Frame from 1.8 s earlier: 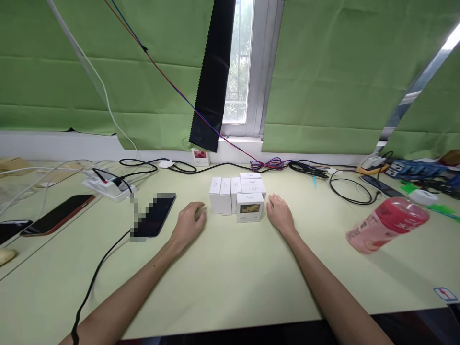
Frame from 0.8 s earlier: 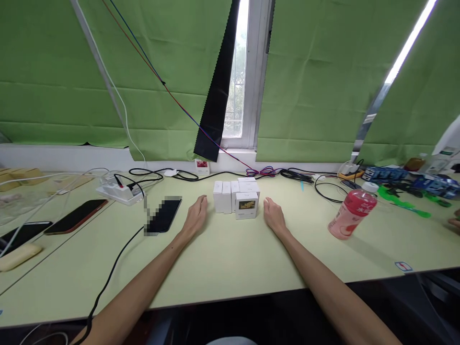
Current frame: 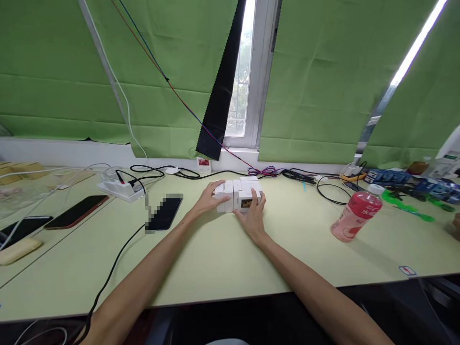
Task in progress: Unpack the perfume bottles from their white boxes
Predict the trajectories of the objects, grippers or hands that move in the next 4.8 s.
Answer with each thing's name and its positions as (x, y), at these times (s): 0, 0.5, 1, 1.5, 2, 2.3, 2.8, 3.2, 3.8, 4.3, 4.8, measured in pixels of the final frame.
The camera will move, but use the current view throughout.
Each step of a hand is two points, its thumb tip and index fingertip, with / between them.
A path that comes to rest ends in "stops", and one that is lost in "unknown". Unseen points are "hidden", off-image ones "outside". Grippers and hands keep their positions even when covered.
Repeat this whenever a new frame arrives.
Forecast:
white perfume box with yellow flower picture: (221, 197) (221, 209) (237, 217) (240, 217) (246, 221) (249, 222) (249, 227) (249, 229) (251, 223) stops
white perfume box with gold picture: (249, 202) (249, 195) stops
left hand: (229, 197)/(226, 182) (229, 207)/(222, 192) (243, 213)/(239, 199) (237, 207)/(235, 211) (239, 213)/(238, 213) (240, 217)/(240, 204) (241, 218)/(234, 221) (240, 215)/(234, 219) (233, 219)/(238, 219) (240, 216)/(239, 223) (239, 224)/(234, 225)
right hand: (236, 210)/(252, 189) (239, 204)/(252, 183) (255, 209)/(257, 197) (241, 226)/(240, 213) (251, 212)/(246, 209) (251, 211)/(246, 210) (249, 213)/(249, 217) (249, 212)/(250, 218) (256, 206)/(254, 213) (256, 206)/(255, 213) (254, 212)/(255, 208)

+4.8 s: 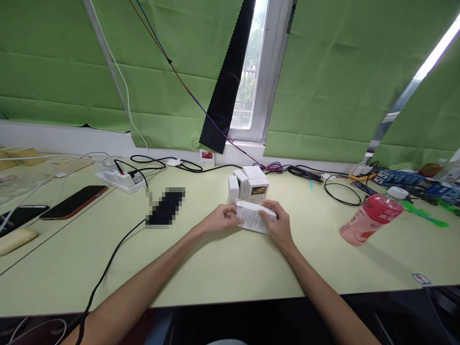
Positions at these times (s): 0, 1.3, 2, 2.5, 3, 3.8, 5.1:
round glass perfume bottle with gold cap: hidden hidden hidden hidden (218, 218) (204, 197) (203, 188)
white cardboard insert: hidden hidden hidden (226, 216) (225, 214) (221, 208) (222, 212)
left hand: (245, 222)/(239, 222) (238, 224)/(247, 220) (231, 222)/(234, 223) (209, 217)/(209, 215) (212, 204)/(209, 204) (203, 185)/(206, 184) (221, 200)/(221, 204)
right hand: (261, 210)/(262, 205) (257, 238)/(255, 207) (256, 236)/(255, 208) (260, 230)/(261, 206) (258, 226)/(261, 205) (258, 225)/(261, 204) (258, 219)/(261, 203)

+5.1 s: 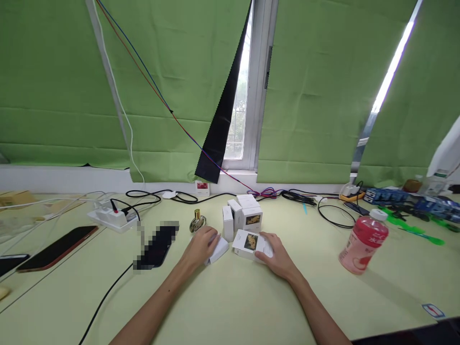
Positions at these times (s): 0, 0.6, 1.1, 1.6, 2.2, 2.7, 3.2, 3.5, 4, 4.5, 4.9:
white perfume box with yellow flower picture: (252, 245) (250, 248) (256, 247) (252, 254) (254, 246) (256, 255) (260, 228) (250, 247) (247, 252) (278, 215) (268, 209)
white cardboard insert: (218, 249) (211, 242) (211, 242) (211, 242) (211, 242) (211, 242) (225, 259) (244, 276) (254, 260) (279, 226) (270, 220)
left hand: (219, 233)/(218, 238) (230, 240)/(230, 242) (250, 265)/(255, 246) (251, 269)/(253, 242) (248, 259)/(252, 234) (240, 258)/(242, 248) (224, 245)/(215, 248) (235, 252)/(234, 253) (236, 243)/(237, 235) (233, 217)/(222, 210) (226, 224)/(221, 226)
right hand: (257, 252)/(259, 233) (263, 239)/(260, 234) (270, 235)/(268, 241) (262, 246)/(261, 243) (270, 234)/(265, 230) (268, 244)/(267, 237) (274, 233)/(271, 230) (266, 243)/(266, 242) (264, 249)/(270, 246) (285, 219)/(294, 221) (277, 211)/(281, 208)

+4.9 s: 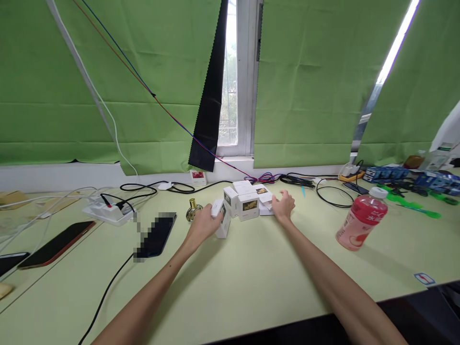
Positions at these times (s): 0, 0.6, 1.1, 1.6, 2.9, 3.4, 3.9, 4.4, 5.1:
white perfume box with green flower picture: (221, 218) (229, 239) (227, 239) (232, 237) (236, 237) (236, 237) (236, 236) (236, 238) (243, 236)
left hand: (222, 213)/(216, 215) (225, 226)/(217, 241) (224, 229)/(212, 237) (227, 230)/(224, 235) (226, 247)/(233, 236) (223, 249)/(229, 237) (225, 244)/(227, 235) (228, 245)/(230, 242) (202, 232)/(200, 234)
right hand: (274, 196)/(277, 193) (232, 249)/(233, 223) (237, 260)/(234, 225) (251, 235)/(245, 225) (238, 256)/(237, 225) (238, 253)/(238, 226) (239, 251)/(239, 225) (239, 253)/(239, 225) (245, 251)/(244, 223)

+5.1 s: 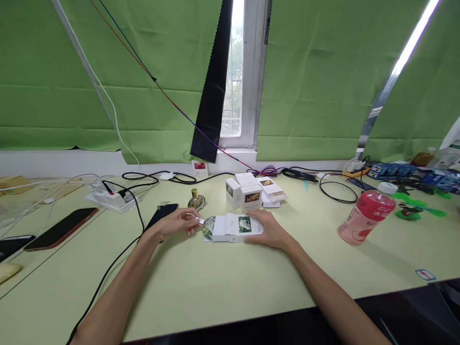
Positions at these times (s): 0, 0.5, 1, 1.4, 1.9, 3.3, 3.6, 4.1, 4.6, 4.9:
white perfume box with green flower picture: (244, 226) (245, 226) (245, 226) (246, 225) (257, 229) (287, 195) (269, 192) (267, 194) hidden hidden
white perfume box with green flower picture: (232, 192) (232, 192) (232, 192) (232, 192) (232, 192) (232, 192) (233, 192) (234, 224) (235, 236) (234, 235)
round glass perfume bottle with silver cap: (208, 228) (199, 223) (202, 209) (199, 206) stops
white cardboard insert: (220, 228) (215, 226) (215, 226) (220, 226) (230, 243) (291, 171) (268, 184) stops
left hand: (203, 222)/(201, 223) (199, 209)/(194, 213) (200, 201)/(203, 201) (220, 224)/(224, 213) (232, 259)/(231, 233) (236, 193)/(232, 188) (235, 194)/(236, 179) (242, 221)/(230, 217) (238, 219)/(225, 234) (231, 227)/(221, 234)
right hand: (245, 241)/(245, 215) (245, 241)/(245, 215) (245, 241)/(245, 215) (246, 241)/(245, 214) (256, 247)/(258, 220) (288, 177)/(289, 173) (271, 186)/(275, 183) (268, 189)/(273, 185) (230, 258)/(233, 217) (241, 244)/(241, 219)

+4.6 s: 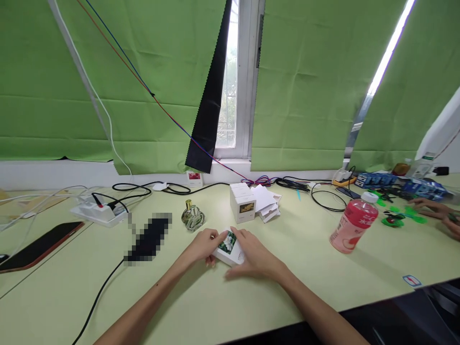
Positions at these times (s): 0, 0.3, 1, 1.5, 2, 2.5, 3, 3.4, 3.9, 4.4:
white perfume box with green flower picture: (230, 247) (230, 247) (234, 248) (230, 247) (231, 247) (234, 248) (245, 245) (245, 244) (243, 242) (279, 232)
round glass perfume bottle with silver cap: hidden hidden hidden hidden hidden hidden (208, 240) (206, 225) (205, 221) (205, 221)
left hand: (233, 230)/(221, 246) (226, 238)/(217, 246) (221, 247)/(222, 242) (216, 253)/(223, 244) (221, 257)/(224, 250) (225, 255)/(227, 257) (199, 234)/(196, 234) (207, 214)/(209, 214) (234, 246)/(233, 249) (217, 213)/(214, 224)
right hand: (225, 271)/(228, 228) (237, 256)/(236, 230) (249, 244)/(246, 233) (229, 268)/(230, 234) (232, 268)/(231, 234) (235, 268)/(234, 234) (248, 264)/(245, 233) (247, 262)/(246, 230) (243, 265)/(243, 223) (270, 224)/(275, 217)

